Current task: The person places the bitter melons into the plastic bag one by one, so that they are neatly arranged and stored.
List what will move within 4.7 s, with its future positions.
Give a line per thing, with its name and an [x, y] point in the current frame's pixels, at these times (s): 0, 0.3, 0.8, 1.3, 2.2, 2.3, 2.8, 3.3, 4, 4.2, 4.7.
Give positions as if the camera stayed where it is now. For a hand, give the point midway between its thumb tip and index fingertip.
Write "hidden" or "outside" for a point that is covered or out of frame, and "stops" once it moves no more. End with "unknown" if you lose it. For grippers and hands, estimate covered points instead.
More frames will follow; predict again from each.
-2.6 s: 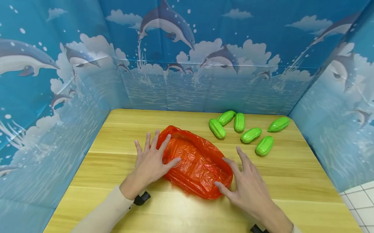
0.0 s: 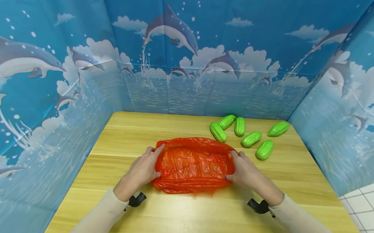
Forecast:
green bitter melon: [265, 150] [265, 150] [265, 150] [265, 150] [265, 150] [265, 150] [266, 151] [266, 150] [267, 148] [266, 147] [258, 142]
right hand: [232, 165] [234, 169] [232, 166] [239, 147] [272, 140] [273, 140] [272, 142] unknown

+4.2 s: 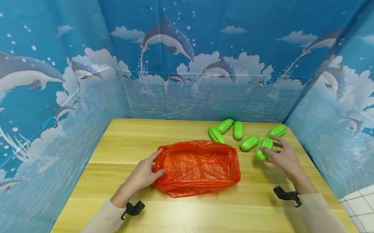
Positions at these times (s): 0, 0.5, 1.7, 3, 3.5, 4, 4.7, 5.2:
green bitter melon: [264, 149] [256, 144] [220, 154] [188, 160] [180, 164] [176, 166] stops
right hand: [272, 141] [261, 137] [222, 147] [189, 155] [182, 159] [186, 158] [192, 155] [199, 147]

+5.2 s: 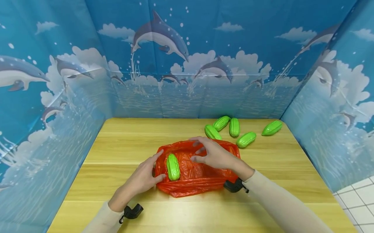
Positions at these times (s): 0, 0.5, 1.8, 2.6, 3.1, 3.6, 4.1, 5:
right hand: [195, 149] [210, 135] [257, 129] [253, 133] [251, 134] [250, 135] [251, 135] [253, 135]

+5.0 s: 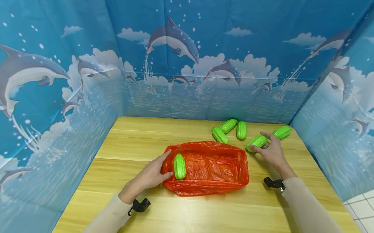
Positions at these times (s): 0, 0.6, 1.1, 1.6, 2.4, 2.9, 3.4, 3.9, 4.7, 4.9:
green bitter melon: [257, 144] [258, 142] [259, 138] [259, 135] [249, 135] [245, 137] [238, 140] [232, 143] [223, 150] [220, 151]
right hand: [261, 139] [262, 136] [264, 132] [265, 127] [256, 127] [251, 129] [243, 131] [237, 134] [226, 142] [224, 144]

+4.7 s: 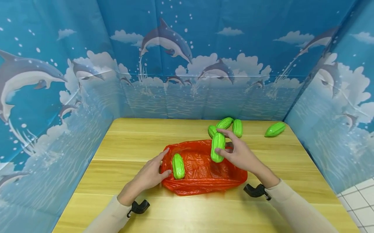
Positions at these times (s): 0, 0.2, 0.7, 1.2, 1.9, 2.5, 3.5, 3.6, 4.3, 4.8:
green bitter melon: [218, 147] [216, 149] [210, 152] [206, 154] [200, 156] [195, 160] [193, 164] stops
right hand: [221, 140] [219, 141] [212, 144] [207, 146] [200, 150] [195, 155] [195, 157] [195, 158] [199, 156] [204, 149]

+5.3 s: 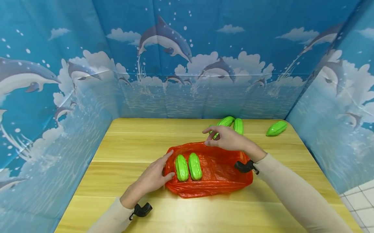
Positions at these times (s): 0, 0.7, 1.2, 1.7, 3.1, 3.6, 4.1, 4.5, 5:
green bitter melon: [216, 133] [216, 133] [216, 133] [216, 133] [215, 132] [214, 131] [212, 127] stops
right hand: [209, 139] [217, 123] [218, 122] [219, 126] [218, 128] [217, 126] [214, 121] stops

